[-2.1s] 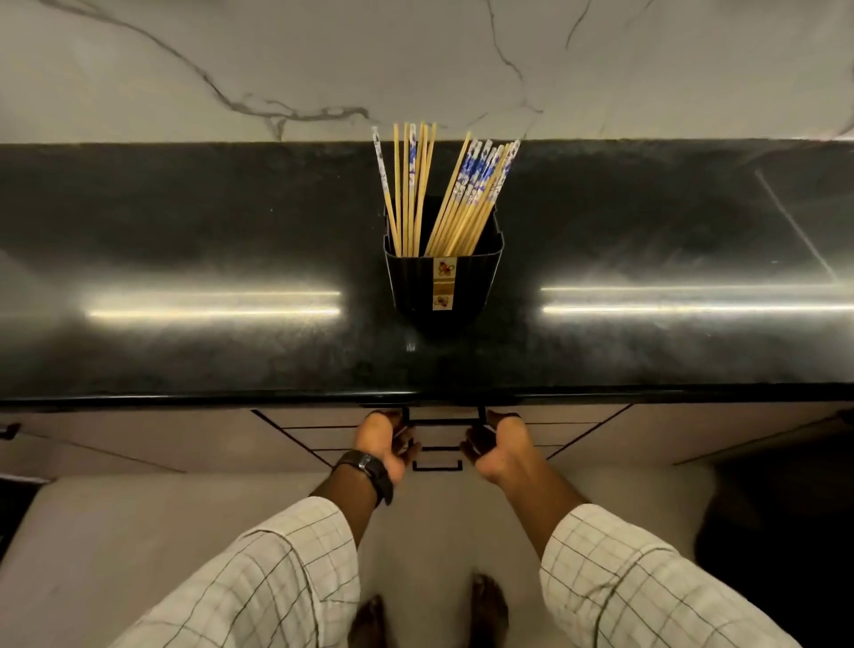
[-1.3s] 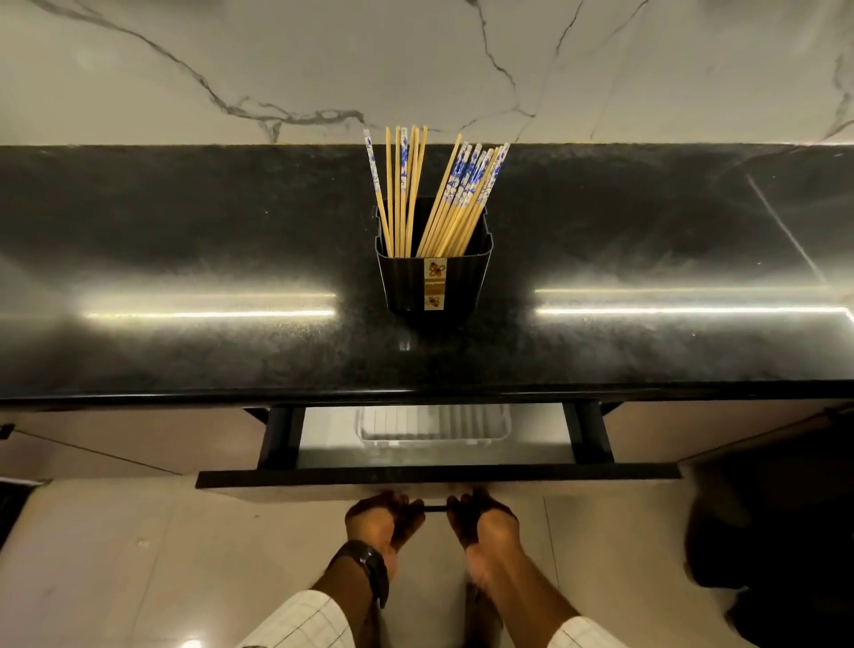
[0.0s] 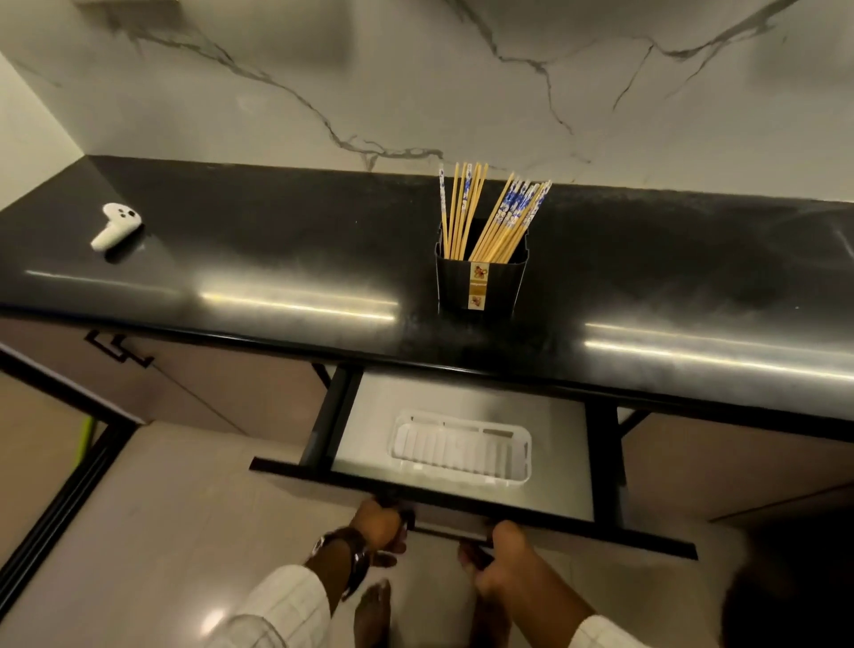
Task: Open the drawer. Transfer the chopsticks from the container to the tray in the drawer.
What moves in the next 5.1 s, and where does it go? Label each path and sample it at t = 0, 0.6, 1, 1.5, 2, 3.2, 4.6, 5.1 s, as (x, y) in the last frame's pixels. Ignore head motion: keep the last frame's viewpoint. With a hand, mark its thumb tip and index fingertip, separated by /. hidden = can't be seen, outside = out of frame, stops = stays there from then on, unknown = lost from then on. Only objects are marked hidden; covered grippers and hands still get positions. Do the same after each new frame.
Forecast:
kitchen drawer with black handle: (464, 457) (464, 458) (461, 466) (454, 480) (451, 462) stops
bunch of wooden chopsticks: hidden hidden hidden hidden hidden (504, 209) (533, 127) (497, 193)
left hand: (404, 513)/(409, 521) (407, 518)/(420, 520) (396, 543)/(409, 543) (405, 572)/(410, 578) (426, 415)/(437, 424) (431, 220)/(440, 223) (512, 209)/(524, 225) (488, 239)/(494, 257)
right hand: (485, 525)/(476, 529) (486, 522)/(480, 524) (477, 566)/(479, 551) (485, 586)/(478, 576) (465, 415)/(452, 416) (513, 205)/(523, 206) (571, 127)/(575, 104) (562, 138)/(559, 123)

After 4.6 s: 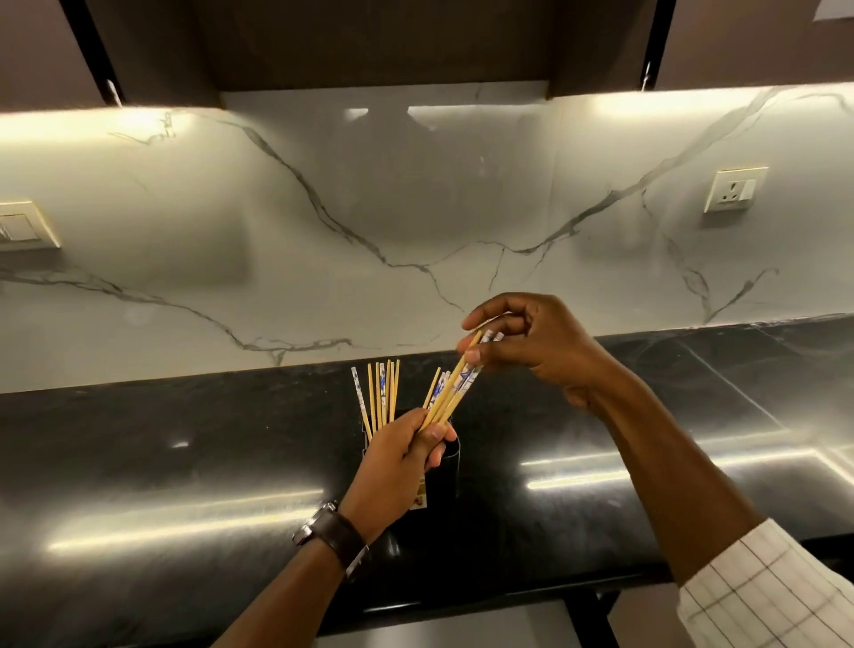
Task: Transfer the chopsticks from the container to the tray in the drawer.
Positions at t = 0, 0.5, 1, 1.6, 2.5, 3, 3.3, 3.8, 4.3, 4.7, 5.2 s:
bunch of wooden chopsticks: (451, 390) (429, 459) (362, 448) (413, 462) outside outside outside outside outside stops
left hand: (439, 424)/(454, 438) (422, 460)/(432, 480) (362, 453)/(377, 468) (413, 441)/(429, 439) outside outside outside outside (372, 538)/(382, 573) (351, 413)/(383, 412) (361, 420)/(388, 420)
right hand: (475, 356)/(472, 334) (472, 372)/(466, 357) (524, 354)/(520, 353) (455, 475)/(446, 462) (500, 630)/(501, 620) outside outside outside (459, 518)/(445, 535) (455, 387)/(470, 379) (438, 388)/(445, 378)

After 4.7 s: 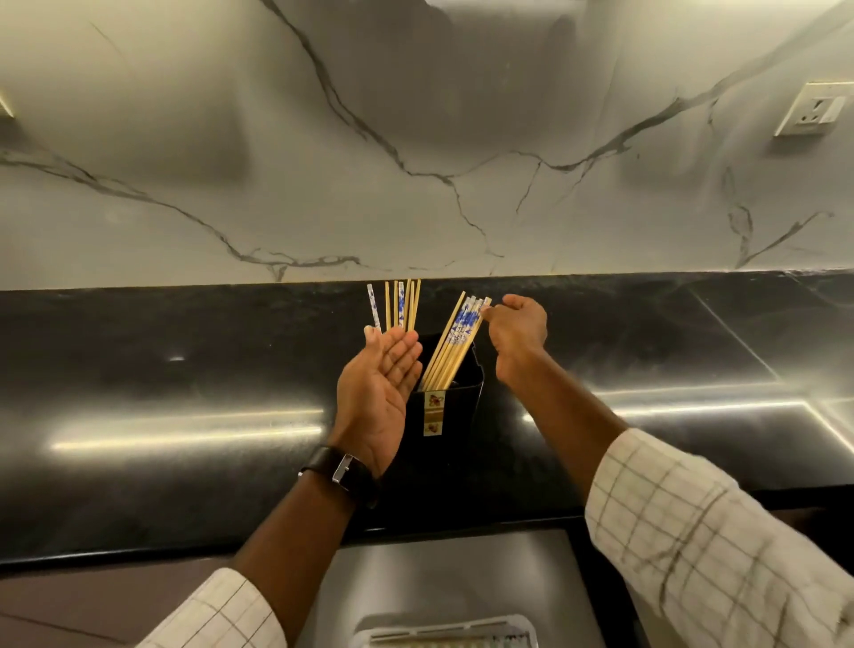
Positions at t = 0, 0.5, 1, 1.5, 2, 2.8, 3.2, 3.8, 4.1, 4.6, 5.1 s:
bunch of wooden chopsticks: (454, 347) (451, 341) (445, 331) (468, 278) (449, 537) outside outside hidden hidden hidden hidden
bunch of wooden chopsticks: hidden hidden hidden (454, 347) (454, 347) (454, 347) (454, 347) (452, 349) (451, 348) (457, 332) (483, 343)
left hand: (374, 332)/(406, 333) (383, 341)/(410, 343) (385, 347)/(409, 345) (376, 361)/(387, 363) (372, 543)/(391, 535) outside (360, 588)/(363, 601) (356, 462)/(378, 470) (362, 481)/(379, 492) (371, 486)/(386, 493) (486, 377)/(489, 356)
right hand: (485, 312)/(500, 305) (463, 313)/(470, 303) (463, 285)/(469, 288) (503, 219)/(508, 207) (530, 517)/(524, 512) (505, 641)/(488, 638) (502, 558)/(502, 559) (469, 317)/(499, 307) (463, 318)/(468, 313) (481, 280)/(488, 275) (509, 286)/(506, 266)

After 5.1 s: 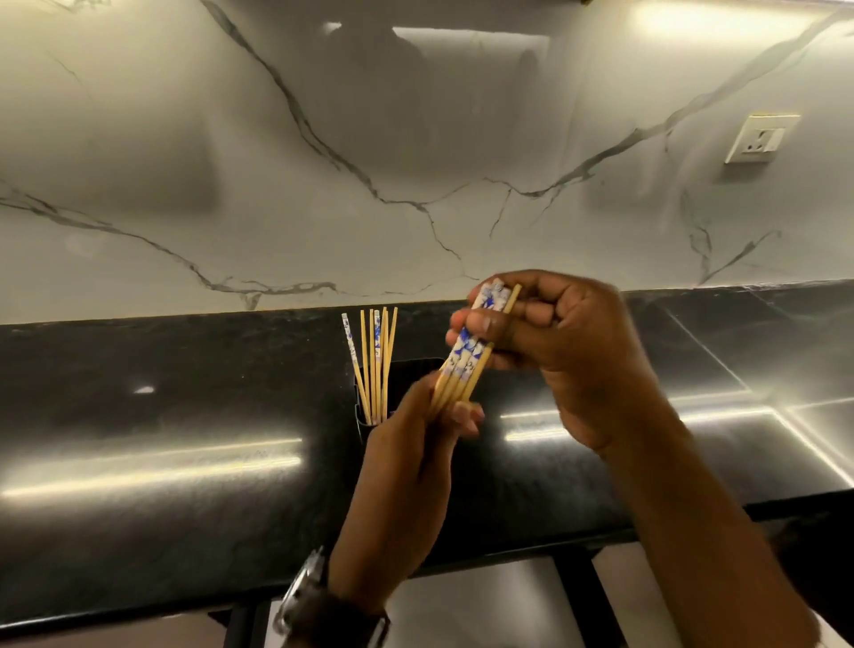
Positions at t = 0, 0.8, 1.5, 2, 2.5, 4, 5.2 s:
bunch of wooden chopsticks: (456, 377) (359, 461) (361, 480) (416, 612) outside outside hidden
left hand: (460, 412)/(464, 389) (366, 435)/(392, 441) (353, 445)/(378, 438) (443, 552)/(464, 575) outside (386, 630)/outside (370, 395)/(385, 379)
right hand: (480, 322)/(476, 300) (604, 292)/(611, 286) (434, 553)/(443, 545) (420, 438)/(411, 454) outside (482, 647)/outside (380, 337)/(403, 319)

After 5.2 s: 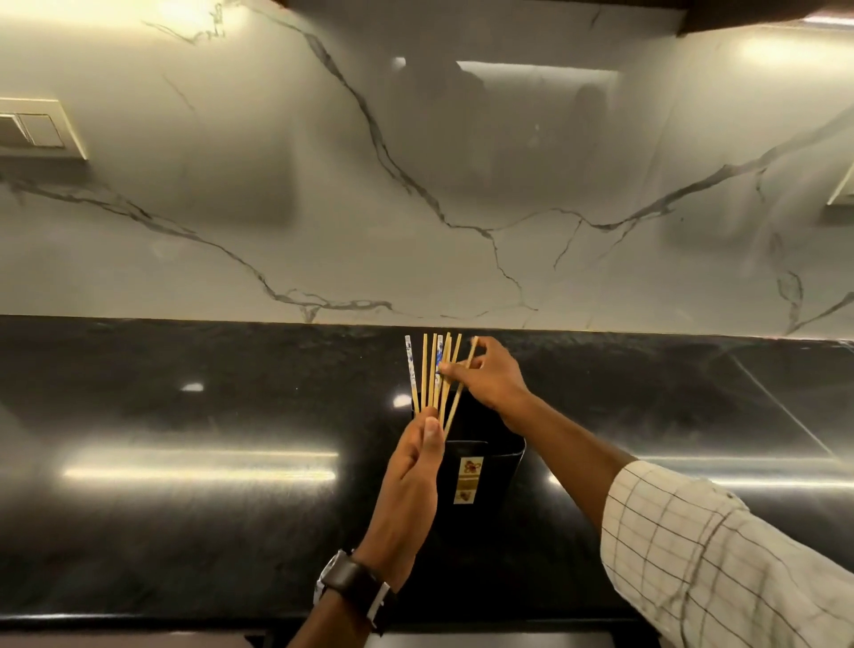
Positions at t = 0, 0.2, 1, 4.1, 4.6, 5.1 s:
bunch of wooden chopsticks: (446, 385) (438, 379) (529, 445) hidden hidden outside
left hand: (437, 426)/(453, 411) (437, 423)/(446, 404) (466, 416)/(476, 406) unknown
right hand: (443, 364)/(466, 347) (433, 363)/(437, 351) (599, 453)/(594, 444) unknown

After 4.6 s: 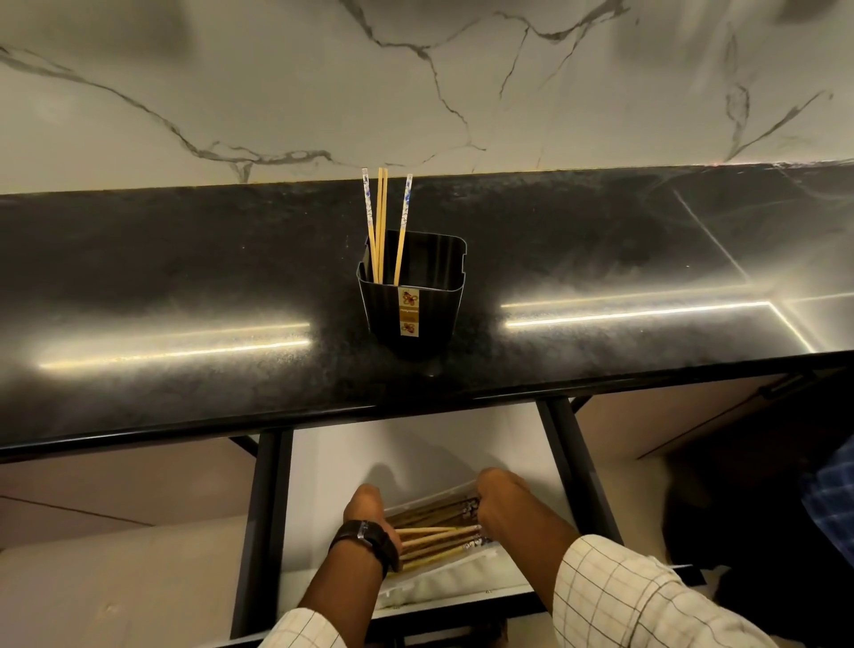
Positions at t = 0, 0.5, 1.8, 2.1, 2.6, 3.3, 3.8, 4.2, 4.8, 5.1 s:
bunch of wooden chopsticks: (383, 230) (383, 230) (383, 230) (383, 230) (378, 234) (419, 135) (388, 248) (375, 235) (398, 248) (408, 273)

